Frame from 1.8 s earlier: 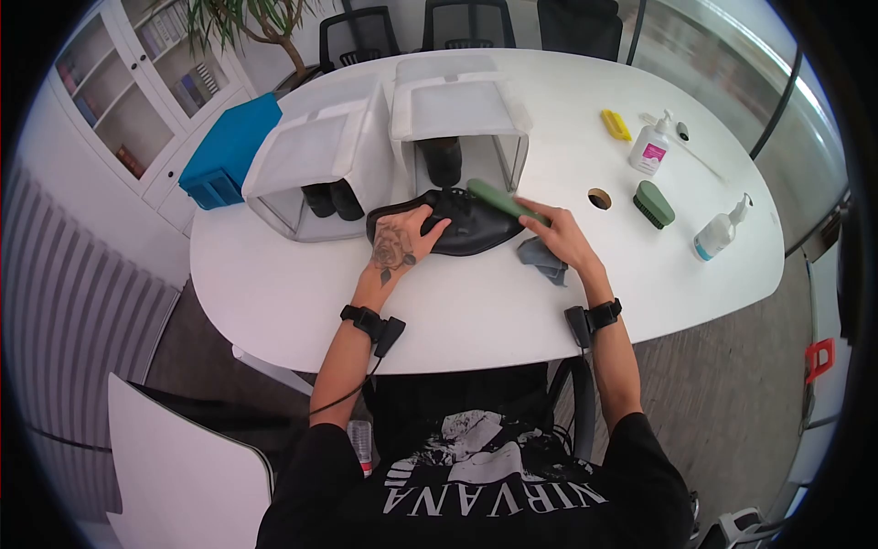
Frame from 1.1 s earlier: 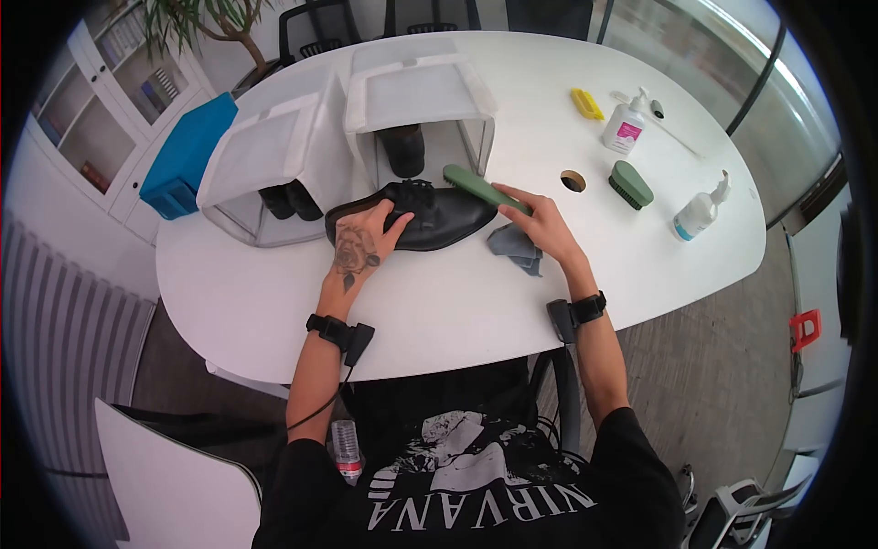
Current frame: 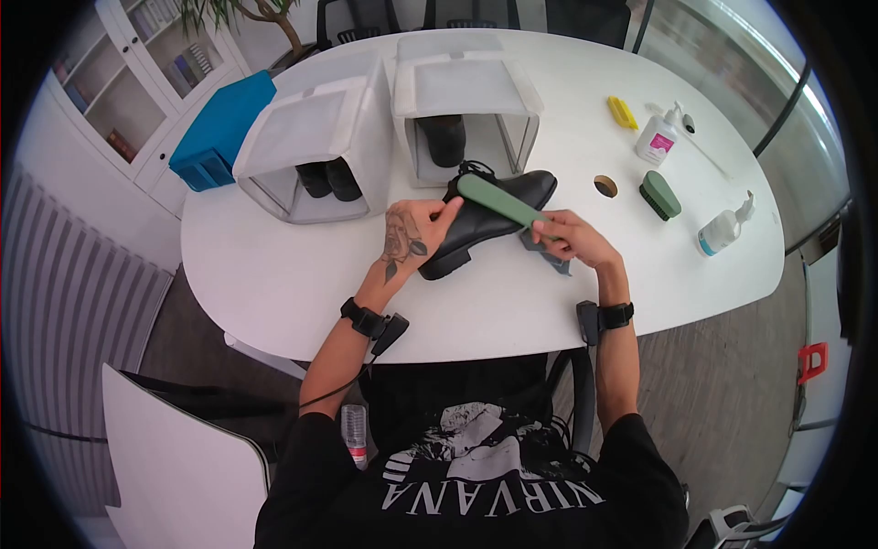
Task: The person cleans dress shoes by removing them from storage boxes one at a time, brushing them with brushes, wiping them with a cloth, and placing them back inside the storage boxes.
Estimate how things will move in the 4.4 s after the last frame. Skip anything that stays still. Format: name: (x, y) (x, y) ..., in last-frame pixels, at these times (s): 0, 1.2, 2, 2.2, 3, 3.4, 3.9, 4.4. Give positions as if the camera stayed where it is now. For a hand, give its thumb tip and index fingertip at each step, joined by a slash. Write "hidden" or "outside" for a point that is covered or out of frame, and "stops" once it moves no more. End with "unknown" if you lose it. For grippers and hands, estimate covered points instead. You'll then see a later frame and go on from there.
long-handled green brush: (508, 206) (512, 218) (505, 245) (500, 250) (481, 228) (477, 247) (477, 243) (482, 257)
left hand: (458, 203)/(430, 219) (431, 203)/(432, 216) (424, 206)/(421, 221) (416, 199)/(415, 223) (408, 192)/(425, 225) stops
right hand: (536, 221)/(539, 242) (544, 217)/(555, 246) (535, 241)/(548, 265) (529, 241)/(540, 261) (513, 231)/(517, 249) (510, 238)/(516, 257) (510, 236)/(516, 256) (513, 247)/(522, 265)

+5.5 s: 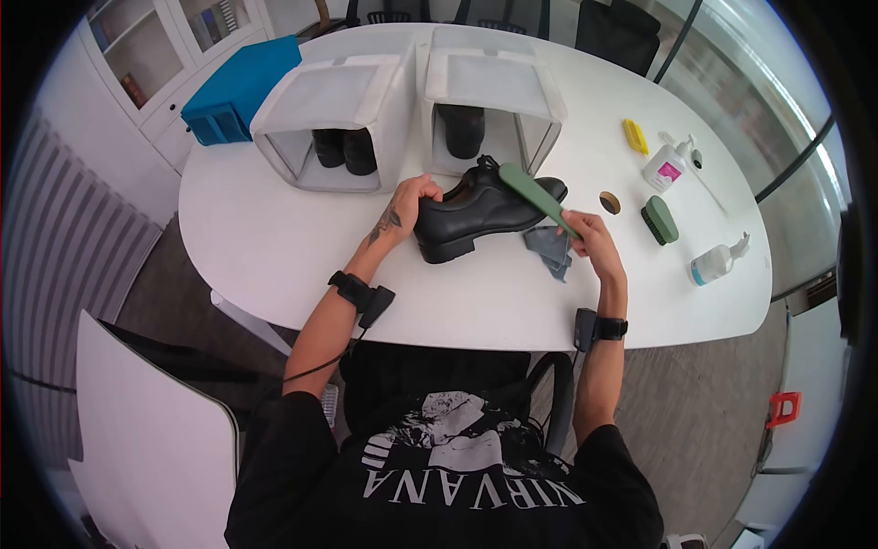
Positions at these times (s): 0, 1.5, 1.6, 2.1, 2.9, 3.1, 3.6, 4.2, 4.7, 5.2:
black leather dress shoe: (486, 210) (486, 209) (485, 209) (489, 210) (479, 203) (477, 199) (480, 201) (483, 200) (485, 200) (488, 191)
long-handled green brush: (539, 198) (577, 199) (564, 223) (562, 208) (505, 193) (544, 173) (543, 198) (560, 176) (532, 203) (550, 178)
left hand: (425, 176)/(430, 205) (456, 198)/(434, 210) (454, 199)/(432, 211) (456, 197)/(430, 210) (437, 178)/(429, 186) (436, 178)/(423, 190) (442, 185)/(438, 177) (420, 260)/(446, 183) (433, 255)/(447, 179) (438, 208)/(436, 179)
right hand: (570, 206)/(565, 230) (596, 217)/(591, 242) (589, 236)/(591, 264) (588, 223)/(586, 250) (540, 193)/(541, 211) (573, 189)/(564, 199) (573, 202)/(564, 218) (584, 190)/(573, 207) (565, 204)/(561, 223) (578, 191)/(567, 207)

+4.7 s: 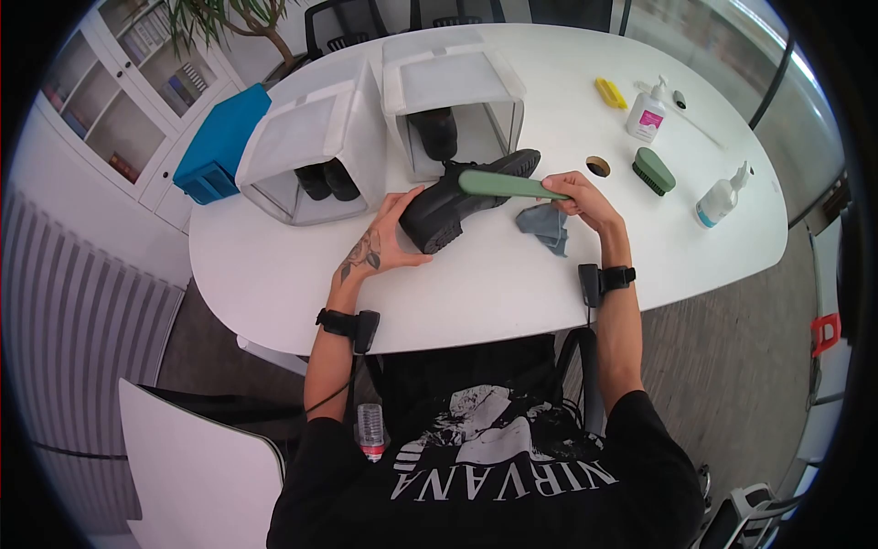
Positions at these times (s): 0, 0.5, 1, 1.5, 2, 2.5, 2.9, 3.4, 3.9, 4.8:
black leather dress shoe: (464, 196) (466, 186) (464, 182) (462, 182) (460, 181) (461, 182) (460, 182) (459, 185) (461, 202) (446, 202)
long-handled green brush: (512, 187) (523, 158) (528, 167) (530, 164) (536, 150) (526, 162) (536, 144) (521, 163) (519, 167) (468, 212)
left hand: (427, 260)/(423, 185) (420, 215)/(415, 187) (398, 191)/(413, 187) (394, 188)/(409, 186) (388, 183)/(404, 183) (390, 183)/(406, 183) (391, 184)/(408, 184) (389, 182)/(406, 184) (394, 196)/(387, 194) (417, 239)/(406, 237)
right hand: (544, 180)/(546, 199) (553, 163)/(548, 182) (557, 173)/(553, 191) (559, 170)/(557, 190) (569, 160)/(562, 182) (560, 161)/(555, 180) (562, 162)/(556, 184) (554, 166)/(550, 188) (545, 185)/(546, 200) (488, 228)/(488, 252)

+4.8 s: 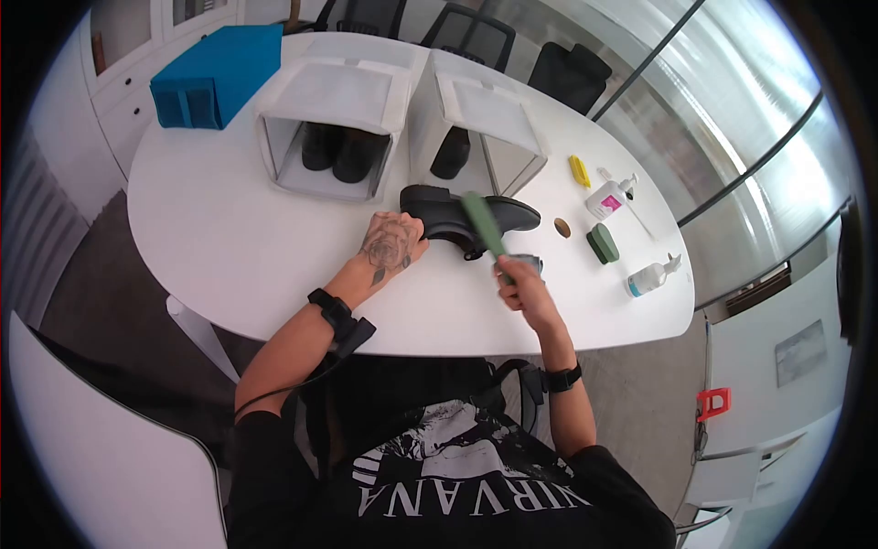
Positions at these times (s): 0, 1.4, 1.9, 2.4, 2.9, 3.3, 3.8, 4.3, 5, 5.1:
long-handled green brush: (488, 235) (502, 231) (513, 230) (475, 234) (489, 233) (490, 243) (540, 240) (496, 236) (541, 229) (528, 229)
right hand: (503, 254)/(497, 274) (524, 253)/(517, 274) (524, 255)/(514, 274) (500, 254)/(494, 274) (503, 256)/(495, 274) (503, 269)/(498, 290) (540, 255)/(525, 268) (507, 254)/(496, 272) (546, 246)/(530, 259) (531, 248)/(515, 264)

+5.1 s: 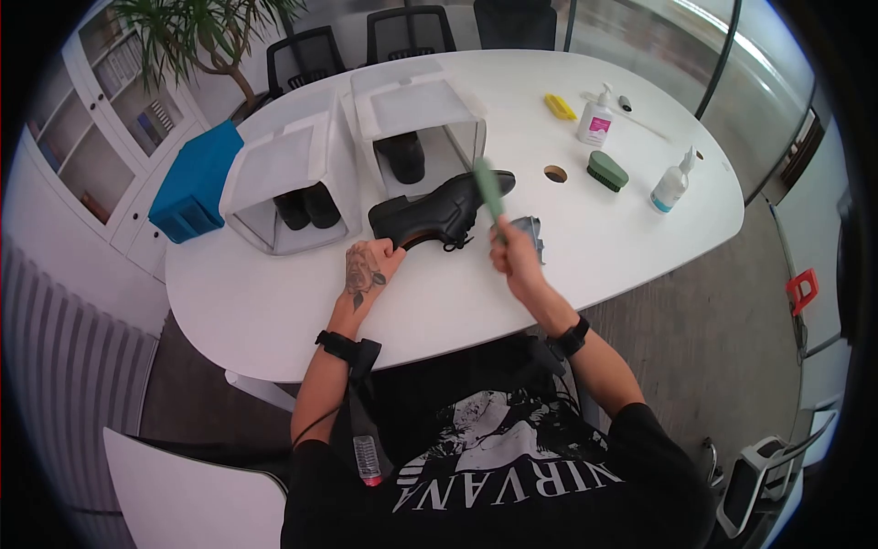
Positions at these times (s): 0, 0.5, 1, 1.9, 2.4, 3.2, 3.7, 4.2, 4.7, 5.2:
black leather dress shoe: (436, 213) (436, 213) (436, 211) (438, 207) (428, 226) (438, 229) stops
long-handled green brush: (491, 198) (507, 193) (526, 192) (509, 201) (484, 201) (448, 264) (448, 235) (435, 269) (571, 233) (573, 247)
gray-blue cloth: (528, 233) (528, 233) (528, 233) (528, 233) (528, 233) (528, 233) (528, 233) (528, 233) (528, 233) (509, 238)
left hand: (399, 251)/(382, 262) (398, 252)/(381, 263) (398, 249)/(383, 261) (432, 219)/(411, 222) (401, 210)/(393, 224) (387, 210)/(391, 236) (370, 205)/(392, 243) (367, 200)/(399, 237) (376, 205)/(396, 236) (384, 210)/(402, 236)
right hand: (503, 215)/(493, 237) (512, 212)/(504, 235) (536, 206)/(526, 226) (524, 212)/(519, 239) (498, 216)/(504, 247) (471, 278)/(486, 310) (468, 251)/(477, 284) (461, 283)/(472, 314) (585, 259)/(593, 268) (516, 264)/(510, 241)

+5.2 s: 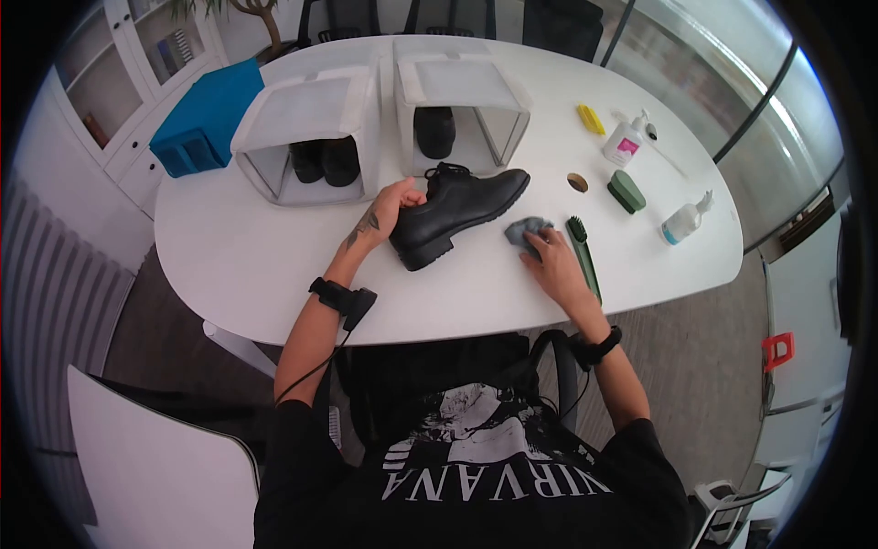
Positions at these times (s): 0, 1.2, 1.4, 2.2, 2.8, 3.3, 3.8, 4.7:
black leather dress shoe: (454, 213) (461, 213) (446, 211) (454, 205) (470, 229) (460, 233) (455, 225) (407, 248)
gray-blue cloth: (527, 235) (416, 255) (464, 198) (425, 220) (507, 196) (510, 226) (536, 236) (498, 226)
left hand: (409, 178)/(420, 209) (419, 205)/(424, 203) (409, 197)/(413, 198) (404, 176)/(424, 210) (458, 249)/(431, 239) (471, 234)/(440, 228) (428, 225)/(418, 208) (416, 191)/(432, 204)
right hand: (529, 261)/(528, 237) (443, 276)/(429, 261) (487, 216)/(480, 199) (444, 243)/(434, 228) (514, 212)/(511, 198) (510, 241)/(507, 232) (518, 261)/(513, 246) (493, 240)/(481, 229)

